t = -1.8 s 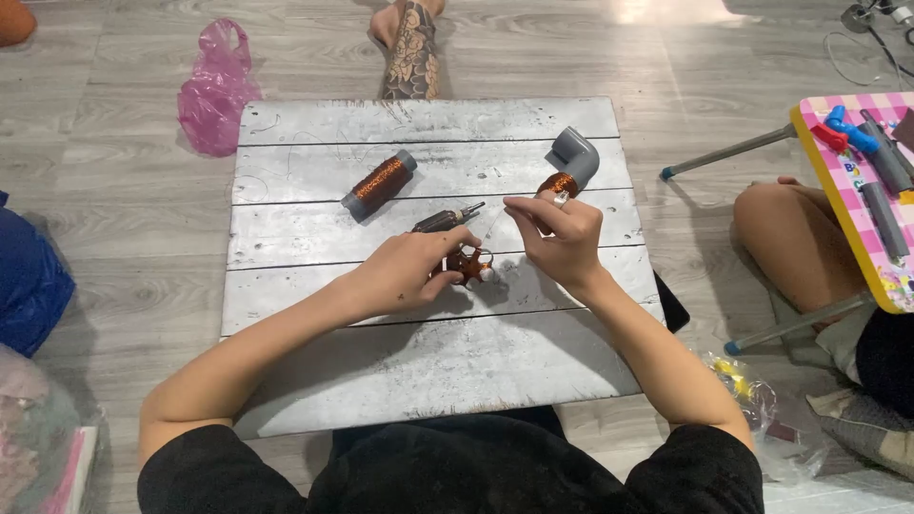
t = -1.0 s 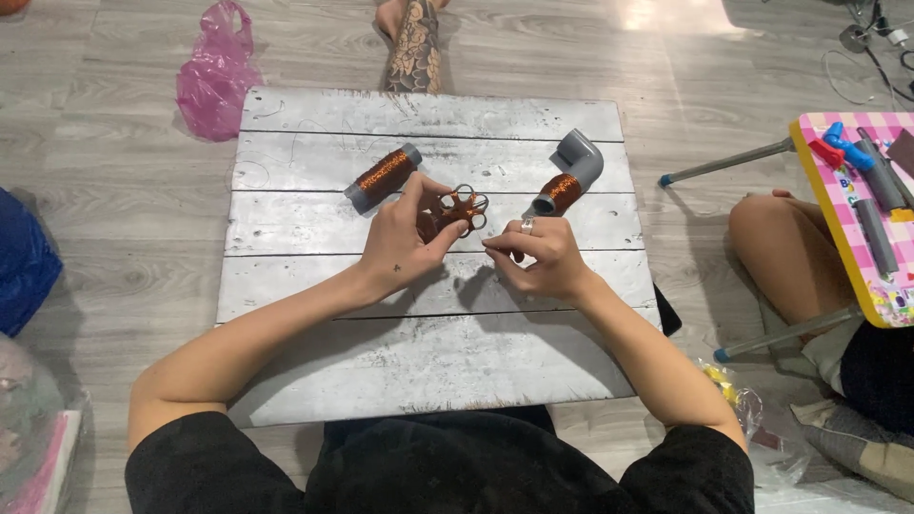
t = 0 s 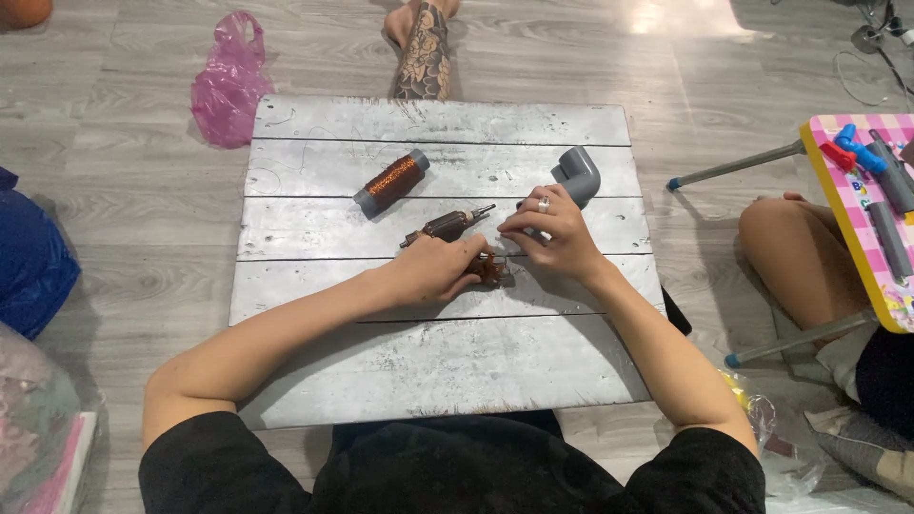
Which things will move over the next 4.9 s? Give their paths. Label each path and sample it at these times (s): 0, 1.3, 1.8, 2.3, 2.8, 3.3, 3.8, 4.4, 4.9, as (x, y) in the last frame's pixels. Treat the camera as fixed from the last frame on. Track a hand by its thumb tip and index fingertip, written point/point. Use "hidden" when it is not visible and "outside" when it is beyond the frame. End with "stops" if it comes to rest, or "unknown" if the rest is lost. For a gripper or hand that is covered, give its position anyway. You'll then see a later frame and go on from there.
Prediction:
multi-ring metal core wound with copper wire: (486, 268) (488, 274) (485, 277) (485, 273) (458, 215) (464, 235) (411, 229) stops
left hand: (476, 276)/(479, 252) (480, 283)/(502, 260) (477, 274)/(496, 264) (479, 272)/(492, 261) (461, 231)/(472, 201) (459, 248)/(475, 219) (406, 256)/(420, 219) (129, 193)/(118, 163) (407, 255)/(426, 215)
right hand: (502, 228)/(503, 230) (496, 250)/(510, 244) (531, 223)/(510, 170) (555, 231)/(527, 201) (553, 233)/(523, 195) (540, 222)/(528, 168) (543, 216)/(541, 179) (548, 218)/(542, 189) (530, 224)/(533, 161)

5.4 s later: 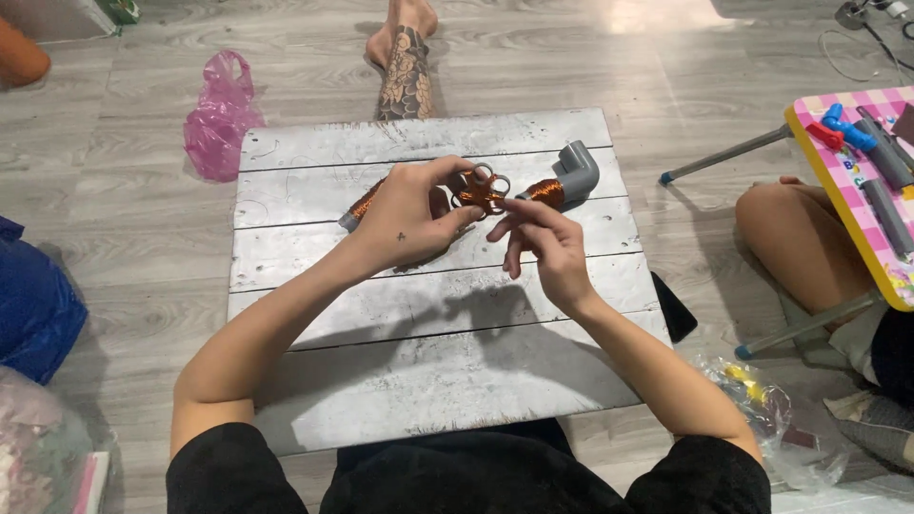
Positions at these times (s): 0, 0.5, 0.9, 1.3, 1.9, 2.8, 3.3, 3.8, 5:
multi-ring metal core wound with copper wire: (481, 190) (476, 203) (468, 198) (466, 222) (463, 256) (472, 231) (483, 220) (479, 200) (471, 193)
left hand: (478, 217)/(483, 180) (469, 226)/(476, 191) (466, 220)/(465, 180) (449, 235)/(479, 203) (455, 272)/(470, 266) (477, 248)/(486, 233) (484, 238)/(497, 207) (486, 215)/(486, 185) (473, 210)/(477, 178)
right hand: (528, 225)/(500, 200) (498, 232)/(485, 219) (492, 240)/(477, 232) (500, 236)/(485, 239) (492, 237)/(485, 237) (513, 208)/(506, 206) (504, 214)/(494, 212) (489, 231)/(480, 234) (487, 227)/(480, 230)

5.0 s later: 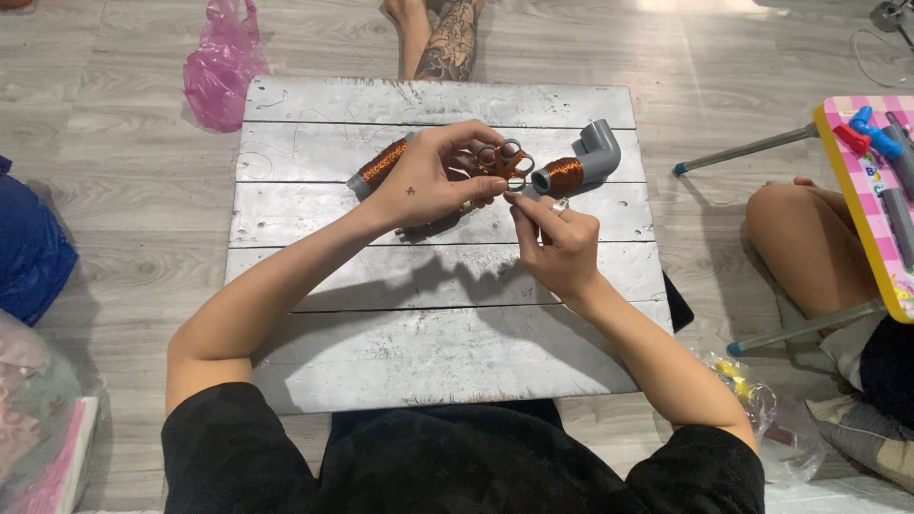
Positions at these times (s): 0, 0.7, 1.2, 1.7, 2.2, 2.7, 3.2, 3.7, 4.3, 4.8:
multi-ring metal core wound with copper wire: (506, 164) (490, 205) (507, 201) (493, 154) (488, 202) (513, 199) (499, 141) (468, 234) (464, 271) (434, 223)
left hand: (506, 183)/(514, 150) (485, 222)/(501, 199) (508, 218)/(514, 188) (495, 167)/(482, 143) (494, 222)/(492, 198) (506, 219)/(507, 187) (498, 165)/(486, 141) (466, 249)/(465, 225) (460, 285)/(461, 268) (449, 234)/(427, 224)
right hand: (518, 203)/(510, 205) (546, 184)/(526, 180) (524, 193)/(525, 215) (508, 201)/(495, 200) (526, 194)/(517, 201) (526, 198)/(514, 192) (505, 221)/(494, 204) (501, 225)/(489, 226) (491, 235)/(487, 231) (469, 253)/(467, 256)

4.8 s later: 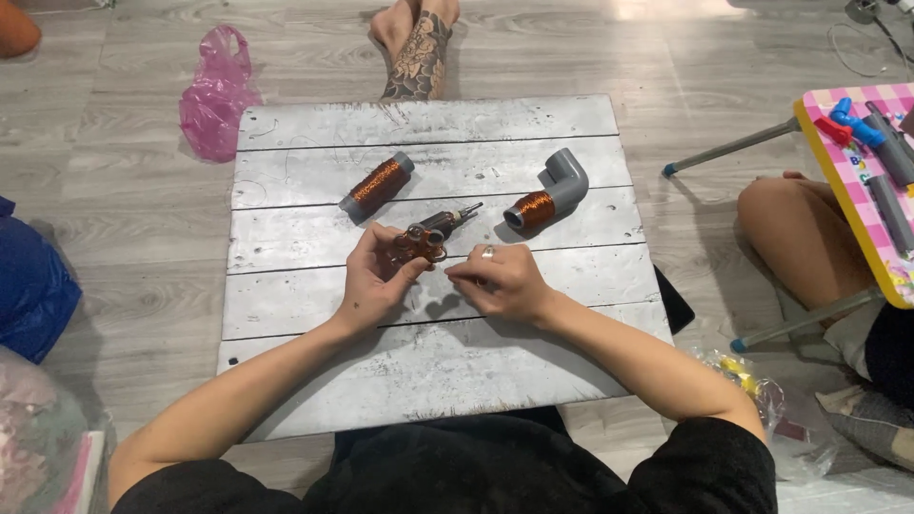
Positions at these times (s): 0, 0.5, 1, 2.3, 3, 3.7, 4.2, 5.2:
multi-ring metal core wound with copper wire: (417, 248) (446, 264) (450, 288) (432, 254) (433, 255) (432, 258) (440, 272) (447, 299)
left hand: (432, 258)/(410, 250) (451, 283)/(437, 267) (453, 302)/(448, 285) (441, 268)/(422, 253) (445, 270)/(422, 255) (445, 274)/(422, 255) (446, 290)/(448, 257) (446, 309)/(462, 289)
right hand: (453, 276)/(451, 278) (466, 272)/(456, 276) (470, 253)/(468, 259) (454, 271)/(454, 268) (454, 277)/(456, 279) (456, 282)/(458, 280) (453, 277)/(455, 279) (460, 265)/(480, 268)

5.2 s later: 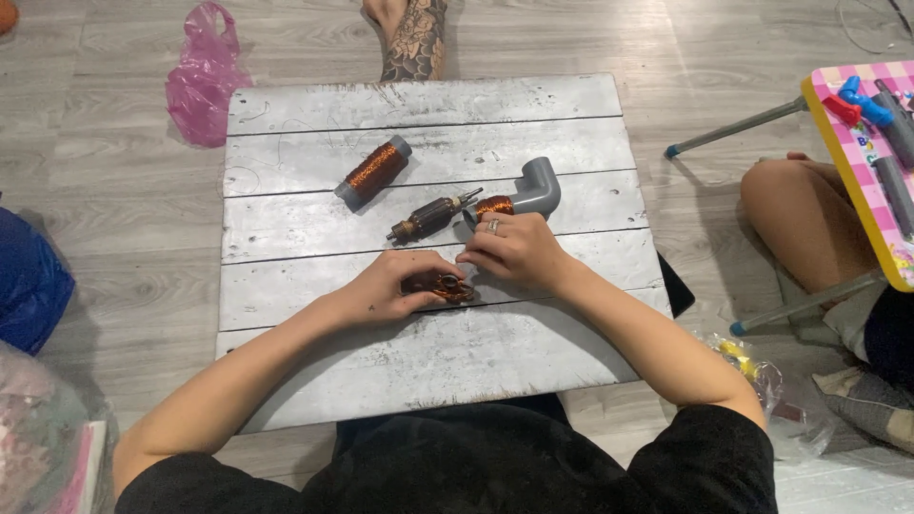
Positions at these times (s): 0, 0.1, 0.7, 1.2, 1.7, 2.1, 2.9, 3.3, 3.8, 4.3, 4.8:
multi-ring metal core wound with copper wire: (446, 287) (447, 288) (444, 296) (442, 294) (307, 207) (417, 258) (402, 236) (438, 288) (424, 258) stops
gray elbow pipe wound with copper wire: (517, 201) (517, 201) (495, 209) (553, 161) (555, 157) (505, 149) stops
left hand: (445, 298)/(461, 277) (445, 298)/(461, 277) (450, 301)/(452, 290) (448, 310)/(450, 291) (331, 230)/(283, 194) (417, 280)/(409, 241) (408, 253)/(392, 224) (436, 298)/(450, 272) (431, 276)/(425, 233) stops
right hand: (459, 252)/(479, 255) (457, 257)/(477, 258) (480, 254)/(469, 203) (532, 215)/(524, 169) (518, 214)/(523, 152) (543, 188)/(542, 126) (432, 276)/(422, 272) (451, 269)/(446, 278) (443, 253)/(437, 259) (449, 258)/(442, 265) (451, 242)/(446, 244)

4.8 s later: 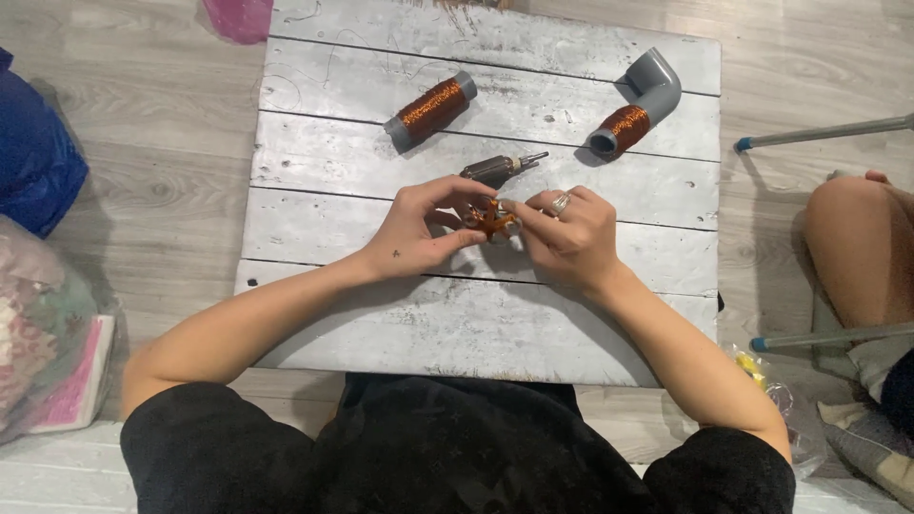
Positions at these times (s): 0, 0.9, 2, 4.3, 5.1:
multi-ring metal core wound with copper wire: (490, 218) (483, 244) (485, 202) hidden (606, 93)
gray elbow pipe wound with copper wire: (641, 113) (641, 113) (604, 173) (676, 132) (696, 125)
left hand: (490, 237)/(499, 191) (483, 258)/(494, 223) (488, 222)/(478, 175) unknown
right hand: (517, 208)/(512, 209) (513, 229)/(511, 237) (529, 195)/(514, 191) (667, 153)/(632, 124) (595, 164)/(568, 142)

